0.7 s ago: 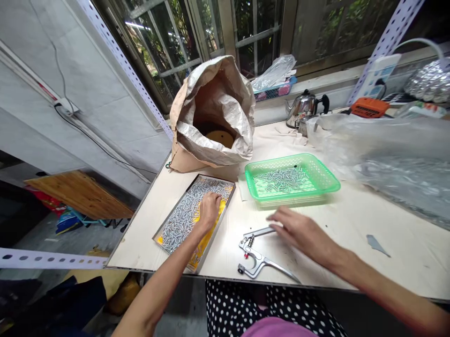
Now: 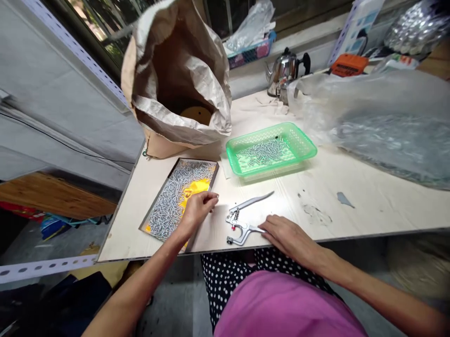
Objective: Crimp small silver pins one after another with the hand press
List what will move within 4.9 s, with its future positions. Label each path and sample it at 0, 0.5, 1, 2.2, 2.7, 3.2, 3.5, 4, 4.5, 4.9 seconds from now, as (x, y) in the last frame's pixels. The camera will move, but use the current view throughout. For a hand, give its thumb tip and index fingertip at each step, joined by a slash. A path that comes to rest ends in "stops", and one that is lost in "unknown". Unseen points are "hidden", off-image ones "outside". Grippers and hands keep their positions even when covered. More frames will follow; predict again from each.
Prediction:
silver hand press pliers: (245, 222) (248, 222) (249, 221) (249, 226) (252, 226) (263, 222) (264, 224) (265, 221) (251, 223) (253, 222)
small silver pin: (217, 197) (235, 233) (236, 235) (236, 239) (236, 236) hidden hidden hidden hidden hidden
left hand: (217, 200)/(218, 200) (241, 232)/(234, 240) (243, 237)/(232, 242) (243, 239)/(234, 244) (237, 232)/(232, 238) (264, 232)/(266, 209) (271, 231)/(263, 225) (273, 236)/(268, 217) (292, 266)/(284, 235) (251, 242)/(250, 242)
right hand: (265, 233)/(261, 235) (266, 232)/(267, 234) (265, 231)/(267, 235) (262, 234)/(256, 207) (267, 233)/(269, 217) (278, 236)/(271, 214) (276, 228)/(276, 229) (278, 225)/(273, 211) (270, 196)/(271, 197) (267, 224)/(269, 228)

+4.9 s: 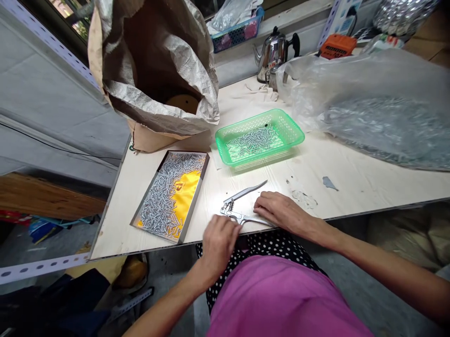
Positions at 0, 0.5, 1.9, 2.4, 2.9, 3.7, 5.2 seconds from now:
small silver pin: hidden hidden (197, 174) (214, 199) (228, 222) (228, 224) (224, 226)
left hand: (240, 228)/(240, 228) (223, 217)/(220, 223) (194, 177)/(198, 180) (213, 199)/(214, 200) (235, 221)/(226, 230) (230, 223)/(221, 233) (229, 225)/(223, 231)
right hand: (255, 211)/(257, 214) (254, 220)/(255, 223) (255, 219)/(256, 224) (254, 219)/(256, 224) (254, 220)/(256, 223) (254, 219)/(256, 223) (248, 218)/(239, 190)

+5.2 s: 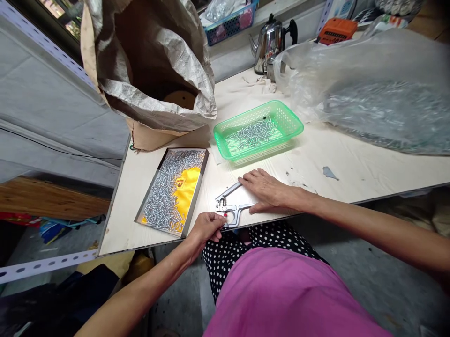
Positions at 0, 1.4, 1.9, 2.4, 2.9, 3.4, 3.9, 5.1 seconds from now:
silver hand press pliers: (236, 204) (250, 203) (248, 202) (233, 206) (224, 207) (224, 207) (229, 208) (235, 206)
small silver pin: (226, 219) hidden hidden hidden hidden (239, 129) hidden hidden
small silver pin: hidden hidden hidden hidden hidden hidden (176, 178) (223, 217)
left hand: (230, 218)/(224, 224) (250, 208)/(247, 201) (251, 213)/(251, 194) (273, 236)/(267, 212) (236, 236)/(241, 241) (174, 180)/(176, 185) (176, 178)/(177, 182) (227, 214)/(222, 221)
right hand: (249, 211)/(240, 184) (257, 205)/(259, 203) (257, 202)/(255, 190) (246, 183)/(246, 183) (217, 220)/(221, 219) (241, 135)/(241, 135) (247, 216)/(247, 216) (248, 216)/(247, 214)

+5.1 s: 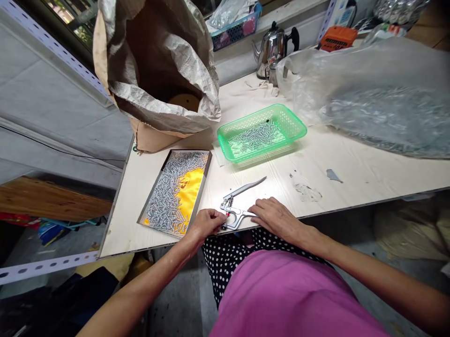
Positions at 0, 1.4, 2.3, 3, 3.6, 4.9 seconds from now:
silver hand press pliers: (240, 207) (237, 206) (239, 206) (250, 209) (241, 208) (231, 209)
left hand: (231, 216)/(226, 222) (230, 222)/(225, 225) (241, 217)/(240, 201) (254, 215)/(247, 208) (258, 228)/(258, 210) (268, 248)/(262, 221)
right hand: (253, 218)/(251, 216) (248, 216)/(240, 183) (249, 214)/(247, 199) (258, 212)/(259, 212) (259, 200)/(259, 194) (217, 224)/(222, 226)

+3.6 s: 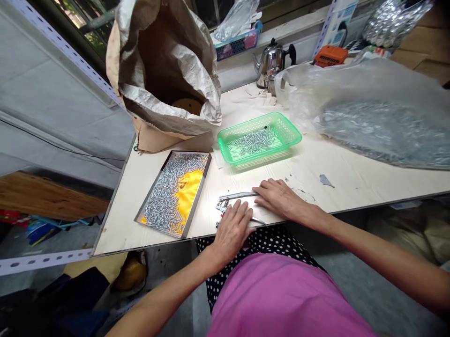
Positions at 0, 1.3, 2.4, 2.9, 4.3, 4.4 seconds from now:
silver hand press pliers: (238, 208) (232, 208) (231, 211) (237, 205) (245, 200) (245, 200)
small silver pin: hidden hidden hidden (224, 214) (237, 216) (238, 217)
left hand: (253, 228)/(254, 211) (263, 248)/(258, 222) (178, 203)/(180, 207) (225, 213)/(224, 219) (240, 215)/(237, 222) (241, 215)/(236, 224)
right hand: (255, 201)/(255, 196) (214, 223)/(219, 225) (246, 217)/(242, 215) (250, 210)/(253, 212) (259, 202)/(261, 204) (259, 202)/(261, 205)

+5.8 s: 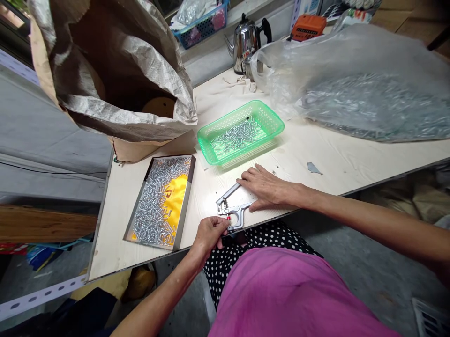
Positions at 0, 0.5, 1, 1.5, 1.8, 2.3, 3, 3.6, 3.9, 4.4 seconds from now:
silver hand press pliers: (235, 204) (239, 204) (247, 200) (246, 200) (245, 199) (235, 206) (228, 214) stops
small silver pin: (229, 223) hidden hidden hidden hidden hidden (201, 202) (179, 196) hidden hidden
small silver pin: hidden hidden hidden hidden hidden hidden hidden (168, 211) (159, 213) (153, 220)
left hand: (233, 219)/(229, 227) (239, 214)/(236, 201) (252, 211)/(248, 184) (250, 203)/(246, 199) (255, 212)/(246, 191) (281, 240)/(268, 212) (178, 222)/(182, 219) (170, 211)/(171, 212) (168, 212)/(165, 211) (156, 222)/(155, 217)
right hand: (249, 209)/(240, 186) (248, 207)/(247, 194) (262, 210)/(252, 188) (254, 198)/(257, 198) (257, 205)/(251, 187) (243, 179)/(246, 178) (204, 200)/(206, 203) (182, 197)/(183, 199) (160, 211)/(166, 211) (163, 207)/(161, 201)

